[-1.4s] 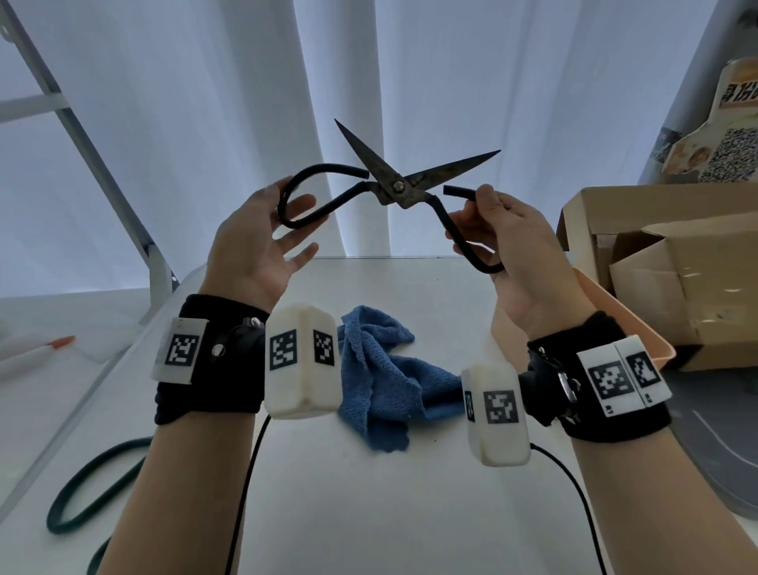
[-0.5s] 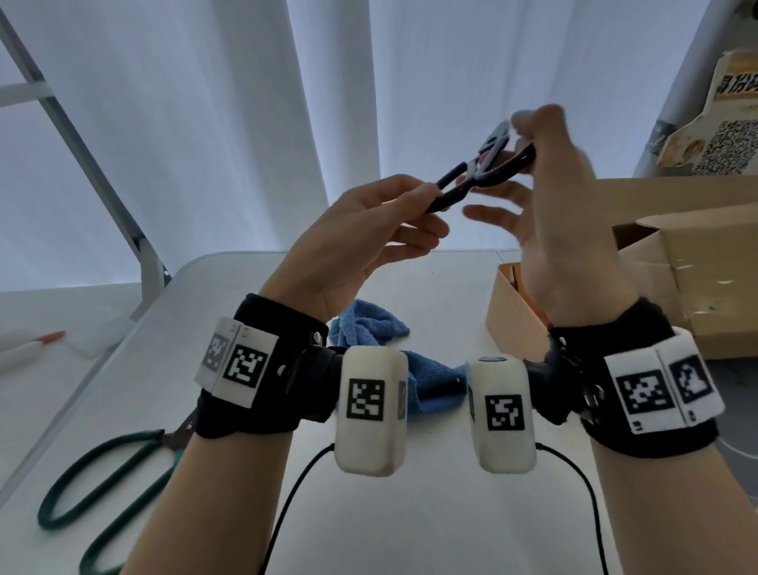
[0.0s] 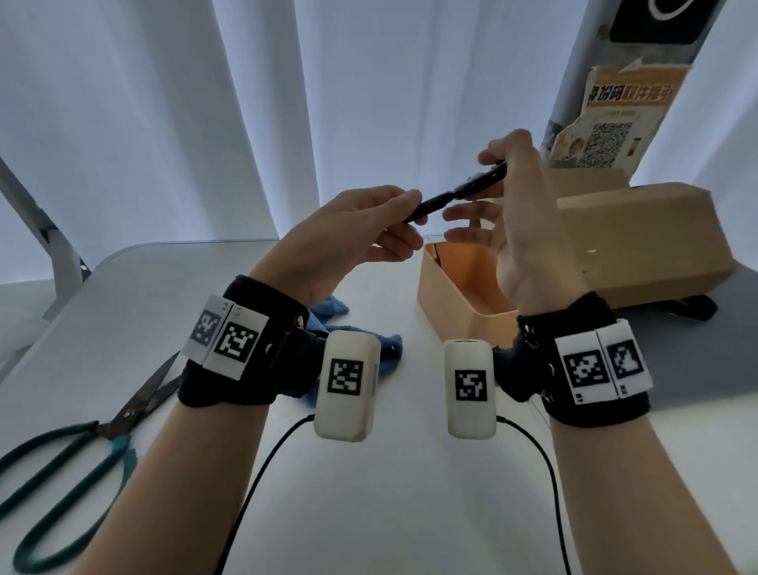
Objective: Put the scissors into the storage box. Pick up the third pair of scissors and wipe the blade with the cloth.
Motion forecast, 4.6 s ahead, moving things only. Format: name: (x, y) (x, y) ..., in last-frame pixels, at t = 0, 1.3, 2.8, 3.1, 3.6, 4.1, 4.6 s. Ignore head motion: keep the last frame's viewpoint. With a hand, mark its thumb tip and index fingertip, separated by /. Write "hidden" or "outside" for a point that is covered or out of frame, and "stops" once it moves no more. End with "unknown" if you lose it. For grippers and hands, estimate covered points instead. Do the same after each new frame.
black-handled scissors: (456, 194) (506, 288) (456, 257) (468, 259) stops
green-handled scissors: (101, 441) (101, 441) (101, 441) (101, 441) (101, 441) (147, 423) (243, 350)
left hand: (414, 191)/(426, 223) (475, 295)/(471, 300) (388, 259)/(382, 249) (260, 306)/(255, 304) (118, 446)/(113, 400) (153, 403)/(152, 412) (254, 320)/(257, 324)
right hand: (493, 142)/(478, 158) (538, 262)/(517, 274) (457, 266)/(461, 264) (305, 301)/(305, 304) (203, 376)/(204, 378) (222, 388)/(221, 392) (272, 326)/(263, 339)

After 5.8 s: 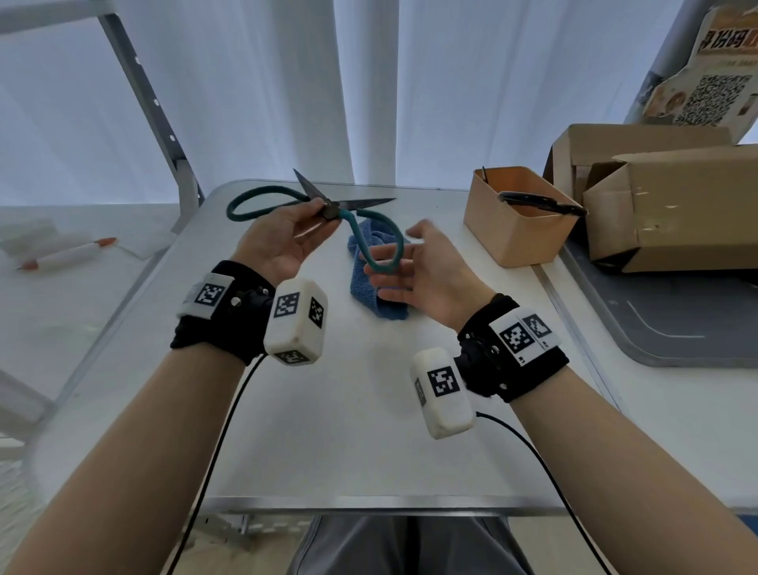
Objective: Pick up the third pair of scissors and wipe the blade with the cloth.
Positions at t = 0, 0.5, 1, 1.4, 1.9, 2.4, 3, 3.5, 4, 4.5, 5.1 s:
green-handled scissors: (329, 212) (329, 152) (359, 131) (370, 147) (381, 159) (381, 156) (384, 157) (388, 158) (388, 159) (395, 157) (390, 150)
blue cloth: (377, 273) (377, 273) (406, 222) (416, 198) (415, 187) (406, 189) (410, 190) (418, 192) (418, 196) (420, 192) (415, 190)
left hand: (322, 203)/(325, 204) (318, 144)/(317, 143) (345, 124)/(345, 123) (362, 138)/(367, 137) (376, 154)/(379, 150) (383, 148)/(384, 146) (383, 151)/(388, 147) (391, 151)/(391, 151) (390, 154)/(392, 150) (395, 151)/(397, 148) (392, 137)/(390, 143)
right hand: (402, 232)/(367, 259) (366, 285)/(365, 293) (411, 204)/(409, 192) (435, 150)/(438, 141) (429, 156)/(418, 137) (393, 173)/(400, 182) (403, 173)/(404, 161) (402, 174)/(399, 179) (397, 171)/(396, 177) (403, 167)/(408, 174) (399, 156)/(400, 165)

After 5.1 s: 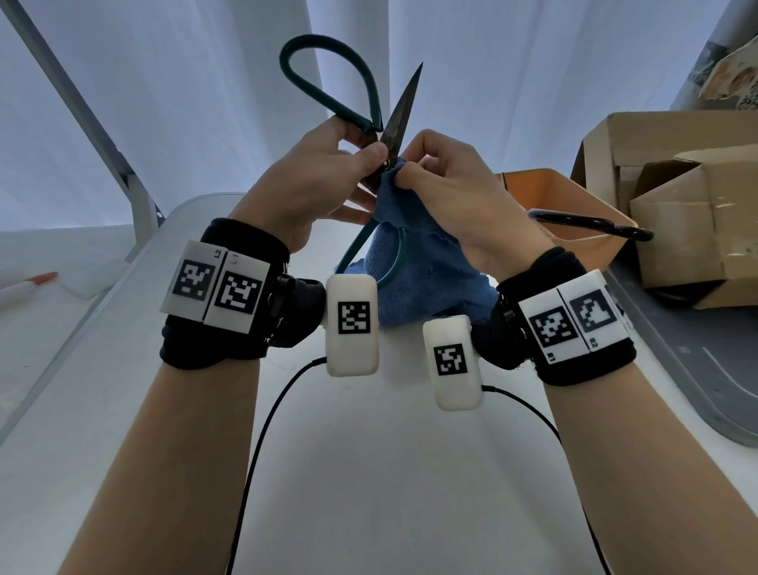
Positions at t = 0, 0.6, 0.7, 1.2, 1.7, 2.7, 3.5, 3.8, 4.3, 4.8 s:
green-handled scissors: (377, 170) (382, 161) (387, 163) (382, 158) (384, 168) (375, 169) (389, 175) (392, 177) (372, 166) (378, 170)
blue cloth: (420, 253) (419, 253) (423, 254) (422, 250) (424, 256) (417, 255) (420, 257) (423, 257) (429, 239) (424, 252)
left hand: (382, 143)/(381, 149) (387, 137)/(388, 139) (390, 138)/(391, 140) (385, 134)/(387, 135) (382, 146)/(383, 156) (377, 146)/(375, 152) (391, 155)/(386, 161) (394, 153)/(392, 160) (371, 139)/(379, 154) (376, 144)/(382, 155)
right hand: (394, 168)/(395, 180) (397, 170)/(397, 178) (401, 173)/(401, 179) (395, 167)/(399, 180) (397, 173)/(403, 186) (390, 187)/(391, 189) (401, 189)/(404, 156) (407, 184)/(407, 156) (403, 149)/(407, 159) (391, 186)/(408, 169)

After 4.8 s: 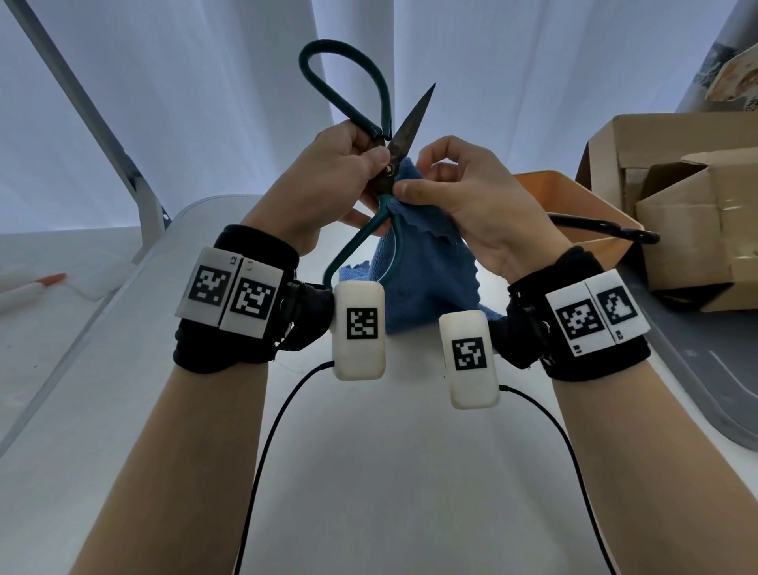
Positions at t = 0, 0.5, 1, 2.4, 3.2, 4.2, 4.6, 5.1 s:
left hand: (382, 147)/(387, 158) (386, 149)/(390, 159) (384, 150)/(386, 161) (388, 154)/(386, 163) (370, 150)/(371, 159) (375, 153)/(374, 161) (380, 152)/(377, 158) (375, 147)/(374, 153)
right hand: (397, 189)/(414, 172) (401, 192)/(410, 178) (423, 184)/(422, 181) (396, 206)/(403, 192) (424, 184)/(412, 175) (394, 206)/(402, 182) (394, 210)/(402, 187) (388, 198)/(400, 183)

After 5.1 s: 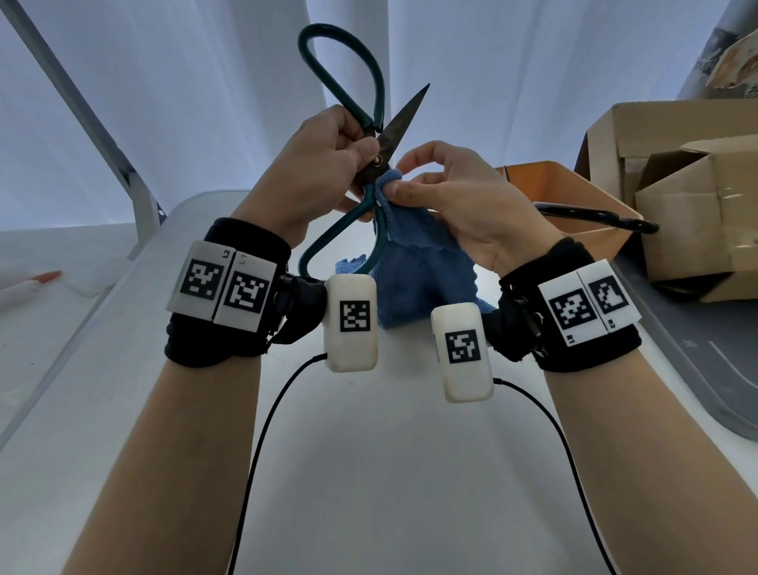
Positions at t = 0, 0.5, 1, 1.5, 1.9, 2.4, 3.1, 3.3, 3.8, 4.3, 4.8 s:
green-handled scissors: (372, 165) (371, 164) (371, 167) (359, 164) (355, 167) (364, 164) (367, 166) (364, 169) (348, 161) (324, 152) (342, 161)
blue cloth: (422, 255) (420, 255) (415, 254) (421, 243) (398, 251) (404, 255) (407, 256) (402, 257) (410, 239) (383, 286) (388, 270)
left hand: (369, 138)/(368, 144) (369, 140)/(369, 145) (368, 142)/(368, 147) (357, 141)/(357, 147) (354, 141)/(352, 146) (361, 136)/(361, 143) (364, 139)/(362, 146) (361, 143)/(360, 150) (342, 134)/(344, 140) (318, 124)/(321, 128) (336, 134)/(341, 141)
right hand: (383, 189)/(395, 174) (384, 194)/(389, 172) (389, 195)/(388, 167) (441, 174)/(430, 154) (407, 175)/(398, 161) (378, 199)/(387, 172) (378, 197)/(382, 172) (380, 200)/(378, 176) (412, 156)/(427, 156) (378, 274)/(391, 284) (408, 226)/(407, 220)

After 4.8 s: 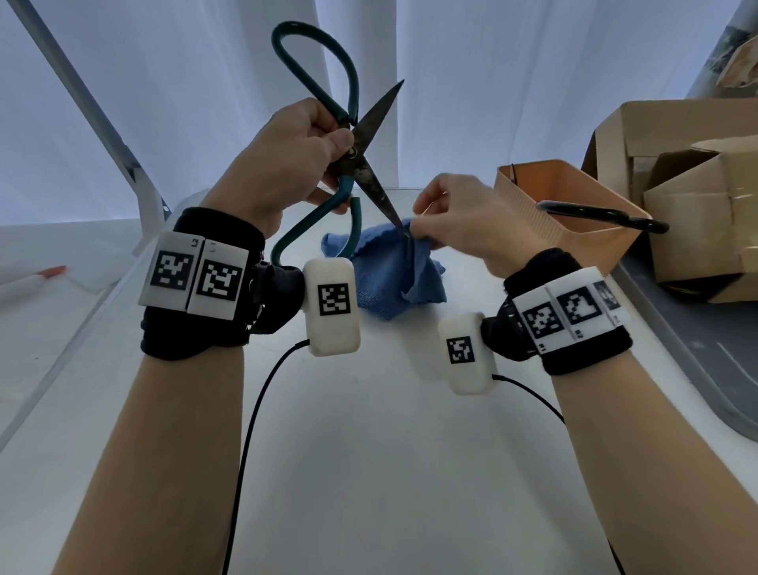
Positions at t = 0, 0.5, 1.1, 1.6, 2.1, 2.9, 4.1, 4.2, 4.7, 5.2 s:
green-handled scissors: (349, 158) (367, 165) (374, 162) (368, 159) (363, 157) (374, 156) (366, 147) (357, 146) (367, 150) (379, 157)
blue cloth: (393, 268) (393, 229) (402, 240) (404, 241) (408, 246) (411, 249) (419, 246) (425, 235) (406, 228) (411, 238)
left hand: (344, 130)/(349, 138) (364, 139)/(364, 146) (371, 135)/(370, 141) (366, 131)/(366, 138) (358, 127)/(358, 135) (372, 126)/(372, 134) (373, 136)/(365, 129) (367, 137)/(360, 129) (376, 139)/(366, 132) (387, 148)/(376, 140)
right hand: (415, 224)/(414, 218) (416, 175)/(393, 160) (400, 209)/(392, 194) (383, 186)/(395, 201) (385, 188)/(394, 203) (378, 177)/(391, 190) (420, 185)/(426, 189) (434, 167)/(435, 174) (401, 188)/(389, 174) (409, 193)/(404, 168)

